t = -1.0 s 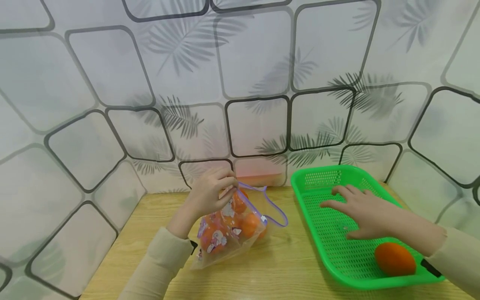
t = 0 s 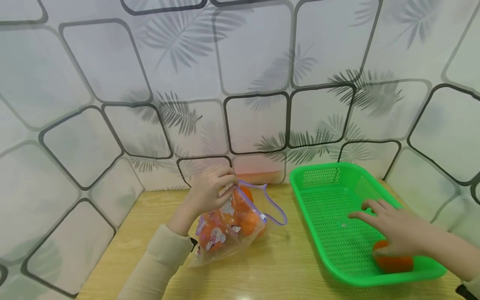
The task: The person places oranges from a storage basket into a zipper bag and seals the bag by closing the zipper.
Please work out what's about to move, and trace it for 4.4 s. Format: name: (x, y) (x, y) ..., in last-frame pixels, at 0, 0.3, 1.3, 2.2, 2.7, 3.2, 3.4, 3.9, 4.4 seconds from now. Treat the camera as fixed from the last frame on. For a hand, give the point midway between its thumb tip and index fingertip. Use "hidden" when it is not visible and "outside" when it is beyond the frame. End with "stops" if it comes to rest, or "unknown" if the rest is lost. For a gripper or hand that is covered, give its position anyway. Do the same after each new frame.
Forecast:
orange: (392, 257) (392, 257) (392, 257) (391, 256) (390, 255) (388, 254) (387, 250) (383, 242) (376, 231)
right hand: (360, 234) (365, 239) (371, 253) (375, 257) (376, 259) (376, 259) (375, 257) (371, 249) (363, 237)

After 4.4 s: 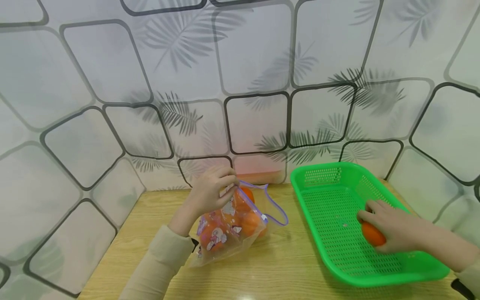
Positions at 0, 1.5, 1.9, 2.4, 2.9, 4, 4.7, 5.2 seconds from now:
orange: (377, 232) (345, 213) (337, 213) (321, 210) (308, 209) (284, 205) (272, 204) (264, 202)
right hand: (365, 238) (335, 218) (327, 217) (313, 214) (301, 212) (278, 211) (265, 209) (259, 208)

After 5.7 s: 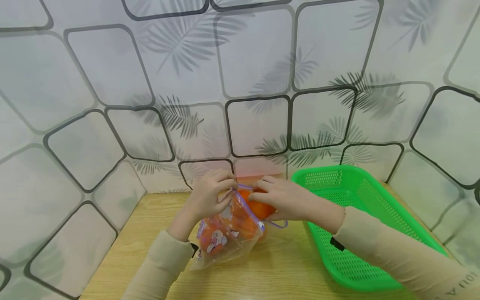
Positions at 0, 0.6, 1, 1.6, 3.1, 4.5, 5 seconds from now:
orange: (262, 205) (257, 208) (254, 210) (247, 214) (252, 215) hidden hidden
clear printed zipper bag with purple seal: (231, 227) (230, 227) (230, 227) (230, 227) (245, 228) (265, 219) (263, 217)
left hand: (237, 191) (237, 191) (237, 191) (235, 189) (234, 185) (230, 188) (224, 191)
right hand: (257, 212) (254, 214) (254, 216) (251, 216) (277, 198) (294, 182) (297, 179)

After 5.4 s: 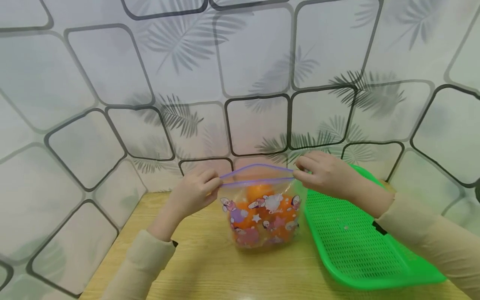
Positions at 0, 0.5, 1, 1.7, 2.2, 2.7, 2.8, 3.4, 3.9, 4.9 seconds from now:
left hand: (218, 185) (216, 185) (214, 188) (214, 192) (214, 194) (214, 194) (215, 194) (231, 189) (257, 185) (288, 174)
right hand: (299, 173) (303, 175) (300, 177) (298, 174) (297, 181) stops

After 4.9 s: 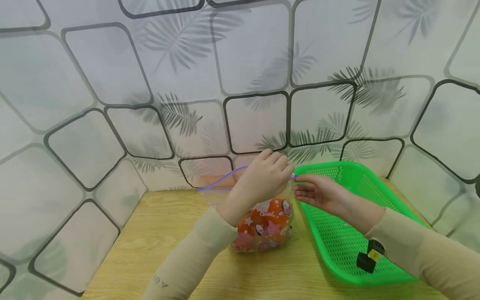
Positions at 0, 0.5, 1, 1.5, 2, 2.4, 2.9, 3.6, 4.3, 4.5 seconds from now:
left hand: (287, 172) (292, 172) (293, 175) (290, 174) (278, 176) (276, 175) (277, 176) (274, 177) (266, 180) (263, 182)

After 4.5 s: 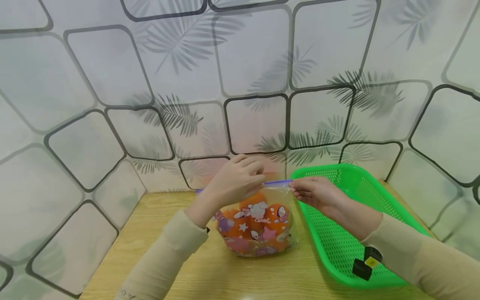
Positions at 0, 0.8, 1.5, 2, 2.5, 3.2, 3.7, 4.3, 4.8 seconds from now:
left hand: (262, 183) (253, 186) (257, 183) (257, 184) (250, 184) (238, 186) stops

